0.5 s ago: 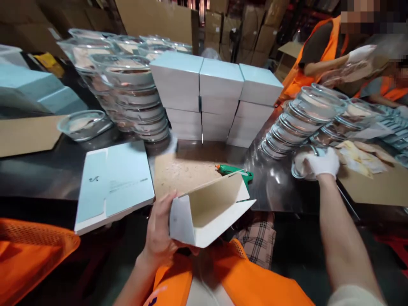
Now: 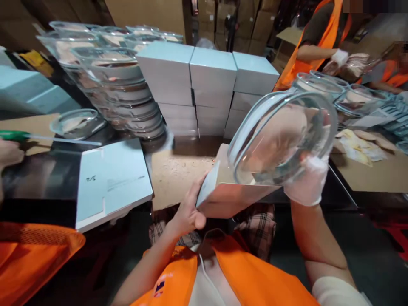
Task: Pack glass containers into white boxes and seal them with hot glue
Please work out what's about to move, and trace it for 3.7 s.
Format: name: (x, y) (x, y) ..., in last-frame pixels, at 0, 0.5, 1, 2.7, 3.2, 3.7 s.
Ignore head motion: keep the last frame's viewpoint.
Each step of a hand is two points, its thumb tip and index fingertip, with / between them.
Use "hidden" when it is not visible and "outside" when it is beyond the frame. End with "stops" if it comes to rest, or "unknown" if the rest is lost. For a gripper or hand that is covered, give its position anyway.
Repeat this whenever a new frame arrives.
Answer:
white cardboard box: (233, 189) (212, 190) (205, 192) (205, 206) (203, 208) (210, 211)
clear glass container: (275, 166) (211, 191) hidden hidden hidden hidden
green hot glue gun: (231, 166) (231, 166) (231, 166) (240, 192) (240, 173) (234, 166)

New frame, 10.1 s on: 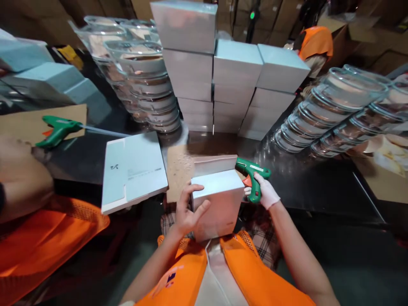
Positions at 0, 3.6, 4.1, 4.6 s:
white cardboard box: (217, 202) (219, 181) (217, 187) (218, 189)
clear glass container: hidden (217, 169) (216, 181) hidden
green hot glue gun: hidden (263, 183) (263, 183) (254, 174)
left hand: (205, 199)/(201, 190) (198, 194)/(197, 178) (199, 210)/(197, 193) (202, 217)/(199, 193)

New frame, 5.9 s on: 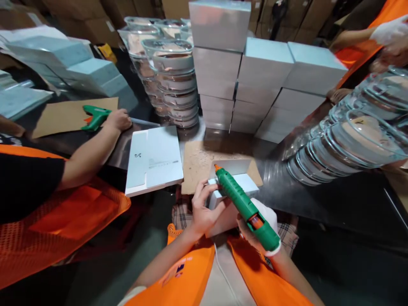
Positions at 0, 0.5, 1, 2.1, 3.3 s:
white cardboard box: (231, 196) (227, 200) (225, 201) (229, 211) (231, 210)
green hot glue gun: (246, 208) (270, 198) (291, 188) (269, 170) (269, 170)
left hand: (225, 197)/(221, 190) (225, 196)/(220, 190) (217, 193)/(212, 187) (212, 189)/(199, 172) (210, 195)/(198, 163)

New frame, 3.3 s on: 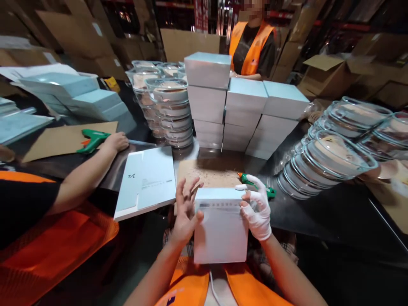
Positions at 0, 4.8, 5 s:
right hand: (240, 200)/(241, 198) (285, 201)/(288, 202) (284, 200)/(286, 201)

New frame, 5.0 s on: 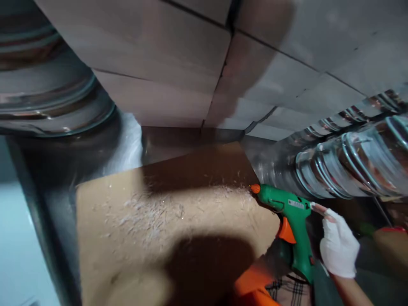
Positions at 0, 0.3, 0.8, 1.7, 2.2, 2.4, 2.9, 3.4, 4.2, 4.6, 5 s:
green hot glue gun: (289, 211) (289, 211) (289, 211) (289, 211) (283, 212) (284, 214) (294, 251) (271, 288) (282, 304) (282, 301) (279, 297)
translucent glue stick: hidden hidden outside (379, 303) (407, 305) (346, 275) (358, 292) (340, 300) (334, 299) (337, 305) (332, 301)
right hand: (326, 215)/(314, 206) (326, 217)/(312, 205) outside outside/(333, 296) outside (354, 305)/(327, 282) outside/(365, 298) outside outside outside outside

